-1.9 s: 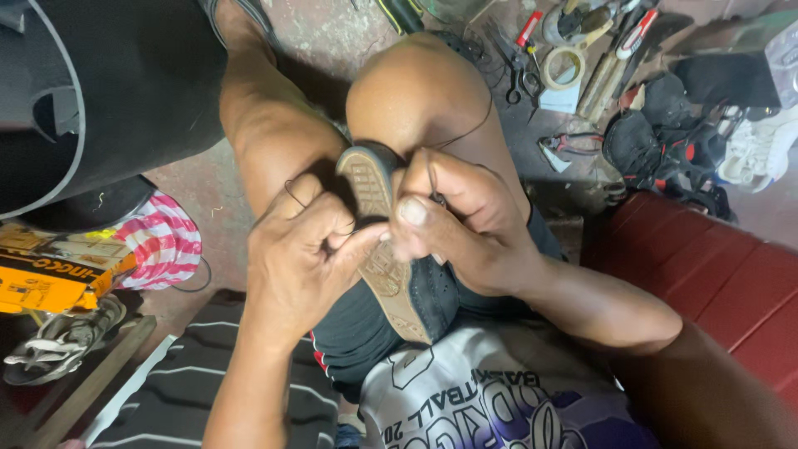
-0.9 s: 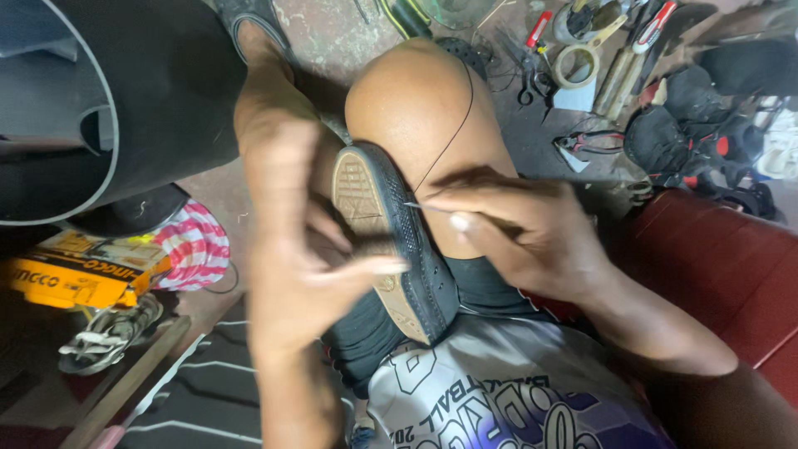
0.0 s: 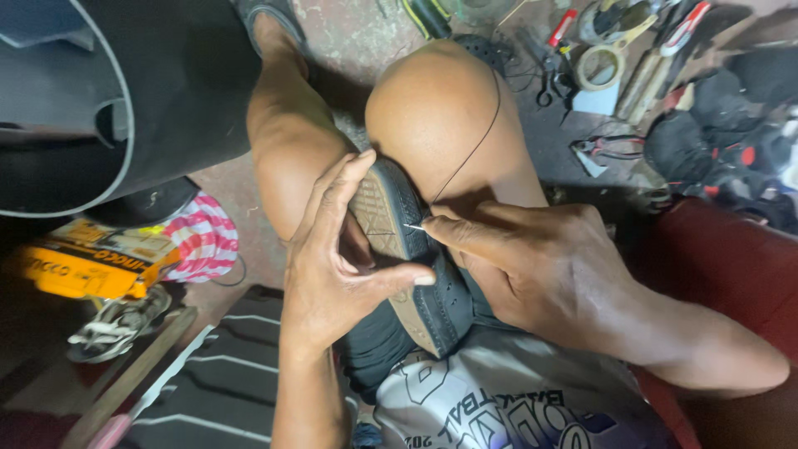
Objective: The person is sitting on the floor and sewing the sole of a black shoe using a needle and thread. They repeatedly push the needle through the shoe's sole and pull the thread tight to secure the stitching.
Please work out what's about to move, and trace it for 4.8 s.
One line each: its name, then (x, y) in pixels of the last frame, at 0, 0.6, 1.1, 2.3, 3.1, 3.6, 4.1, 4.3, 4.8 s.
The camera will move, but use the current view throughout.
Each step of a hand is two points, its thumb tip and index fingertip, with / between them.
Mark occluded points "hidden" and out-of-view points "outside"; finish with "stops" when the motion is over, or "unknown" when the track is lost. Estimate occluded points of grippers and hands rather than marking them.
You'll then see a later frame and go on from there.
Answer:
black shoe with tan sole: (409, 249) (396, 272) (387, 277) (407, 266) (397, 259) (413, 271) (419, 274) (405, 266) (405, 266)
stitching awl needle: (426, 228) (421, 228) (435, 224) (417, 224) (457, 206) (516, 223) (493, 221) (484, 220) (540, 217)
black thread: (474, 150) (474, 150) (474, 150) (464, 159) (449, 173) (447, 209) (446, 175) (427, 200) (422, 247)
left hand: (429, 278)/(365, 160) (409, 267)/(358, 168) (404, 274)/(335, 178) (380, 236)/(372, 226) (411, 255)/(357, 219) (439, 255)/(414, 230) (408, 233)/(400, 226) (379, 233)/(366, 215) (312, 234)/(314, 213)
right hand: (468, 252)/(434, 221) (468, 228)/(426, 222) (425, 234)/(431, 228) (446, 228)/(429, 219) (425, 235)/(483, 207) (481, 234)/(545, 217) (445, 276)/(483, 231) (436, 267)/(437, 200) (491, 231)/(497, 229)

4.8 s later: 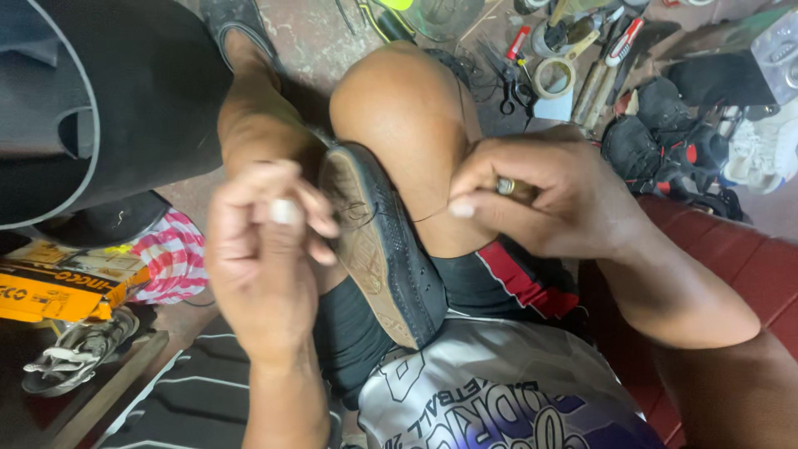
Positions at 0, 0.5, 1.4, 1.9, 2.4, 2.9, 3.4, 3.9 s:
black shoe with tan sole: (383, 244) (383, 244) (383, 244) (383, 244) (383, 244) (384, 259) (379, 274) (390, 272)
stitching awl needle: (509, 187) (413, 233) (434, 207) (482, 203) (484, 196) (430, 200) (511, 204) (412, 207)
black thread: (399, 222) (352, 218) (364, 207) (387, 214) (367, 201) (366, 204) (403, 231) (385, 222)
left hand: (290, 206)/(293, 186) (279, 230)/(279, 219) (339, 240)/(327, 238) (329, 224)/(308, 198) (328, 213)/(301, 182) (344, 214)/(334, 187) (346, 271)/(363, 264) (418, 241)/(372, 212)
right hand: (465, 203)/(470, 202) (423, 218)/(400, 206) (418, 225)/(425, 198) (450, 219)/(459, 209) (435, 213)/(428, 190) (386, 208)/(385, 201) (457, 214)/(455, 207) (412, 238)/(416, 213)

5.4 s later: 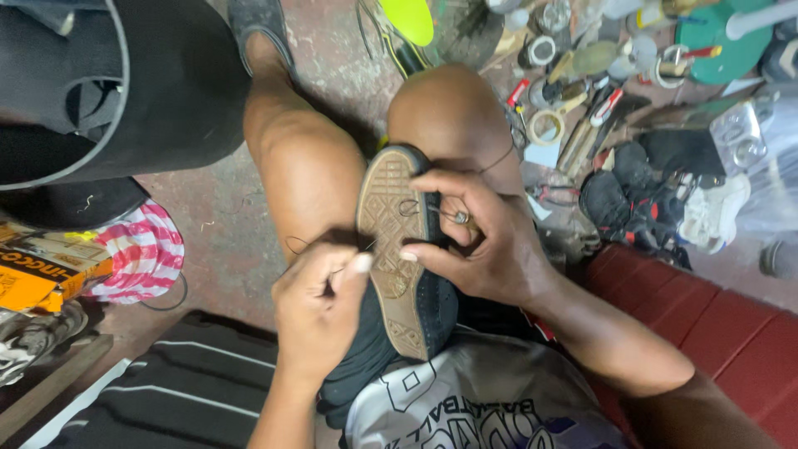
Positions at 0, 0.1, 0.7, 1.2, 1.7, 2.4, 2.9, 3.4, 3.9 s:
black shoe with tan sole: (404, 249) (404, 247) (404, 252) (401, 250) (415, 246) (425, 242) (436, 250) (426, 251) (432, 268)
stitching awl needle: (458, 217) (459, 211) (460, 212) (451, 202) (440, 191) (529, 192) (479, 181) (472, 155) (538, 203)
black thread: (408, 208) (406, 206) (333, 259) (448, 197) (348, 219) (459, 205) (492, 133) (353, 188) (480, 171)
left hand: (362, 257)/(352, 257) (333, 253)/(340, 264) (305, 225)/(271, 263) (283, 219)/(292, 224) (386, 210)/(345, 221) (376, 215)/(372, 206) (418, 224)/(370, 226) (334, 217)/(271, 157) (430, 276)/(384, 164)
right hand: (412, 251)/(421, 182) (410, 245)/(419, 180) (406, 239)/(410, 190) (458, 281)/(464, 160) (404, 247)/(412, 147) (491, 202)/(496, 204) (460, 185)/(472, 209) (453, 173)/(454, 195) (537, 179)/(503, 172)

